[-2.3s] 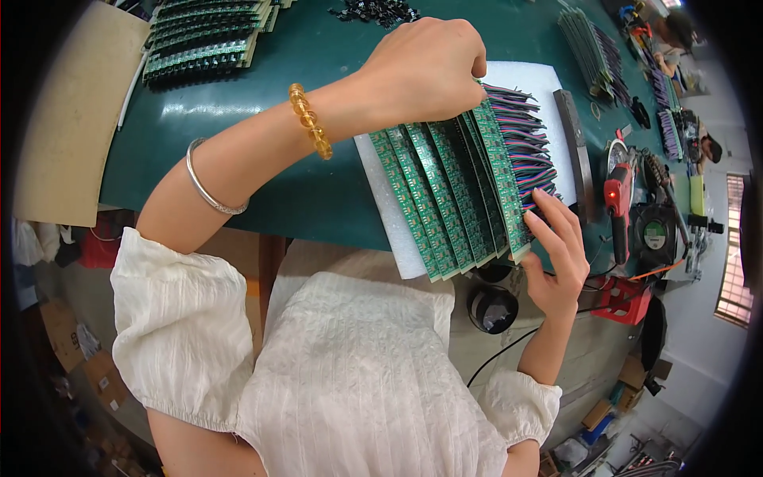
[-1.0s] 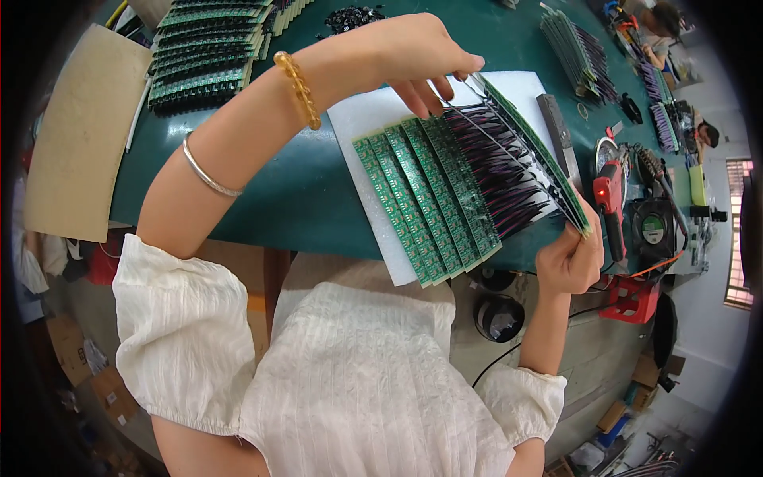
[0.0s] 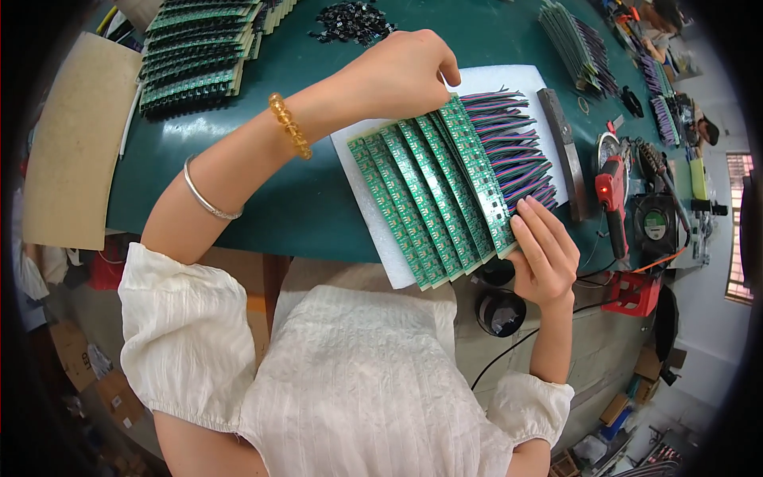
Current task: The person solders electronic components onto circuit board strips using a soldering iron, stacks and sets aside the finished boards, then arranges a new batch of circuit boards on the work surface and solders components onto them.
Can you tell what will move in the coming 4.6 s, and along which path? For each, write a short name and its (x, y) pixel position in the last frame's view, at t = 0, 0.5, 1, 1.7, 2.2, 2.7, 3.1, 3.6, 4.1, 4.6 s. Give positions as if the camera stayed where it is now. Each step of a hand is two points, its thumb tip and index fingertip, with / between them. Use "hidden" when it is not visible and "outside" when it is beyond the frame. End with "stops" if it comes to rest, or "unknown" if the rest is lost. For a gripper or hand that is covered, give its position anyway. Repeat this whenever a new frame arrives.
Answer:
green circuit board strip with wires: (482, 173) (505, 172) (517, 164) (499, 163) (510, 162) (541, 161) (520, 165) (533, 162) (520, 162) (524, 165)
left hand: (441, 91)/(448, 78) (457, 93)/(462, 82) (467, 83)/(470, 76) (467, 83)/(475, 74) (480, 84)/(486, 77) (502, 76)/(506, 72) (481, 90)/(478, 80) (498, 91)/(491, 86) (481, 96)/(477, 90) (481, 82)/(470, 82)
right hand: (508, 239)/(516, 215) (531, 247)/(545, 211) (549, 230)/(558, 208) (509, 239)/(523, 218) (518, 243)/(539, 208) (533, 245)/(568, 204) (513, 245)/(535, 210) (526, 240)/(544, 209) (520, 241)/(534, 207) (529, 237)/(542, 205)

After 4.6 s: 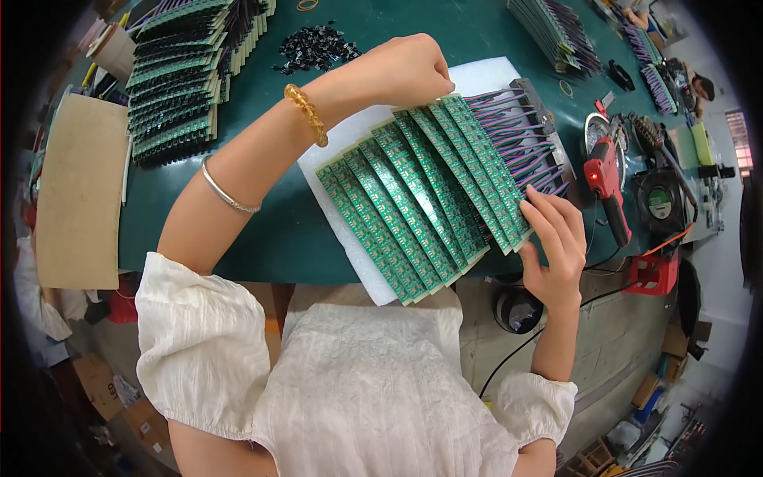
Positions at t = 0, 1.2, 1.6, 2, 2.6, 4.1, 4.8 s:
dark metal bar: (550, 140) (550, 140) (550, 140) (550, 140) (550, 140) (551, 120) (565, 135)
green circuit board strip with wires: (479, 174) (473, 170) (483, 212) stops
green circuit board strip with wires: (465, 180) (454, 178) (446, 184) (468, 224) stops
left hand: (447, 85)/(438, 87) (424, 96)/(434, 83) (410, 109)/(421, 92) (395, 98)/(399, 87) (452, 209)/(487, 165) (449, 245)/(480, 173) (442, 246)/(483, 183)
right hand: (518, 237)/(526, 203) (508, 237)/(518, 203) (508, 239)/(516, 203) (507, 242)/(513, 203) (484, 252)/(505, 190) (549, 108)/(557, 85) (501, 162)/(504, 123)

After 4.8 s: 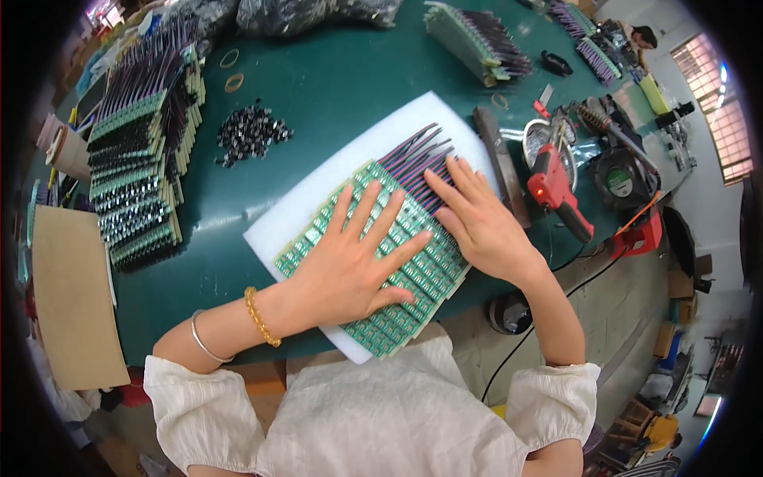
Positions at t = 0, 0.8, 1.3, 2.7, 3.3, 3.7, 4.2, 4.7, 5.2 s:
dark metal bar: (502, 165) (502, 165) (502, 165) (502, 165) (502, 165) (502, 165) (504, 172) (514, 209) (522, 229)
green circuit board strip with wires: hidden (445, 43) (421, 199) (430, 213) stops
green circuit board strip with wires: hidden hidden hidden hidden (435, 137) (429, 189) (446, 197) stops
left hand: (404, 301)/(427, 235) (363, 82)/(360, 71) (378, 167)/(385, 148) (442, 281)/(452, 221) (438, 265)/(434, 224) (427, 251)/(438, 210) stops
right hand: (442, 208)/(438, 167) (502, 95)/(499, 85) (460, 259)/(454, 232) (521, 86)/(520, 73) (486, 220)/(491, 188) (474, 256)/(469, 218) (501, 228)/(525, 214) (511, 261)/(531, 254) (541, 286)/(547, 279)

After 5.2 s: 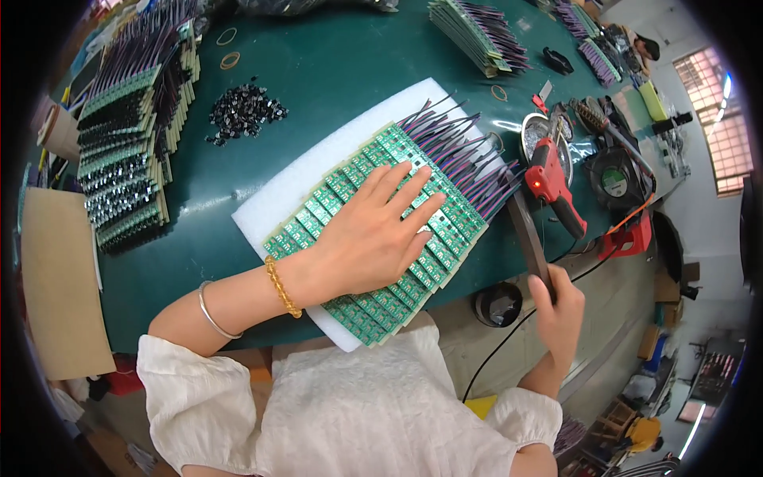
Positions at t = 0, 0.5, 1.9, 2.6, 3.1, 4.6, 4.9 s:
red soldering gun: (547, 176) (547, 176) (547, 176) (595, 192) (627, 262) (585, 277) (567, 281)
dark metal bar: (522, 221) (518, 196) (462, 165) stops
bunch of small black components: (244, 112) (244, 112) (244, 112) (244, 112) (244, 112) (234, 141) (226, 146)
left hand: (422, 235)/(441, 197) (423, 241)/(445, 201) (351, 332)/(365, 286) (361, 347)/(368, 318) (261, 146)/(248, 114) (244, 172)/(241, 172) (236, 169)/(231, 170)
right hand: (536, 281)/(542, 274) (531, 262)/(541, 240) (556, 223)/(595, 207) (583, 221)/(609, 199) (604, 272)/(602, 235) (561, 302)/(552, 249) (527, 318)/(529, 248)

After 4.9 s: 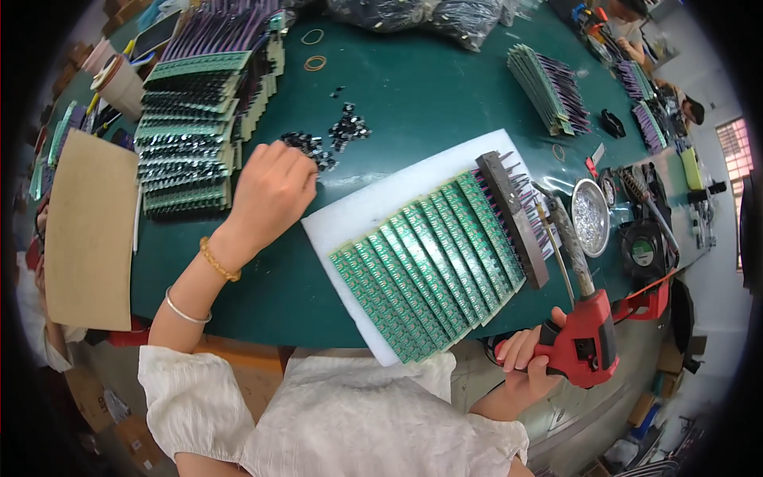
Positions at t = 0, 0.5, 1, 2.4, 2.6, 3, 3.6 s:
red soldering gun: (585, 337) (579, 331) (518, 333) (498, 354) (496, 354) (480, 347) (481, 344)
left hand: (308, 175)/(305, 175) (317, 175)/(315, 173) (406, 324)/(414, 322) (326, 268)/(325, 257) stops
right hand: (546, 362)/(559, 302) (542, 350)/(552, 301) (446, 350)/(462, 326) (476, 417)/(470, 338) (478, 412)/(468, 343) (492, 411)/(463, 353) (491, 407)/(461, 357)

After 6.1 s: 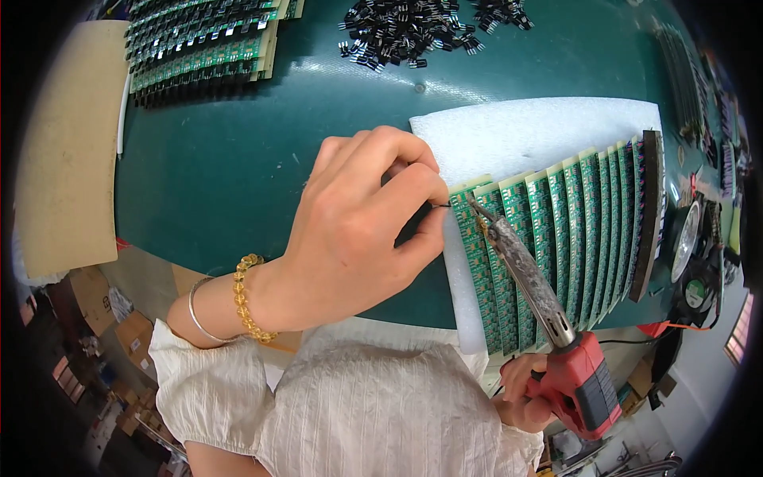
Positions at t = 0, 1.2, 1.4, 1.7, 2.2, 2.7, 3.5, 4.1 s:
red soldering gun: (578, 380) (606, 366) (607, 368) (610, 368) (612, 367) (611, 365) (590, 372) (584, 371)
small black component: hidden hidden (385, 82) (388, 109) (393, 111) (409, 132) (443, 214) (454, 218)
right hand: (530, 425)/(522, 360) (581, 396)/(581, 327) (580, 400)/(582, 328) (580, 404)/(585, 329) (583, 400)/(584, 329) (581, 406)/(583, 336) (537, 411)/(543, 342) (557, 424)/(545, 347)

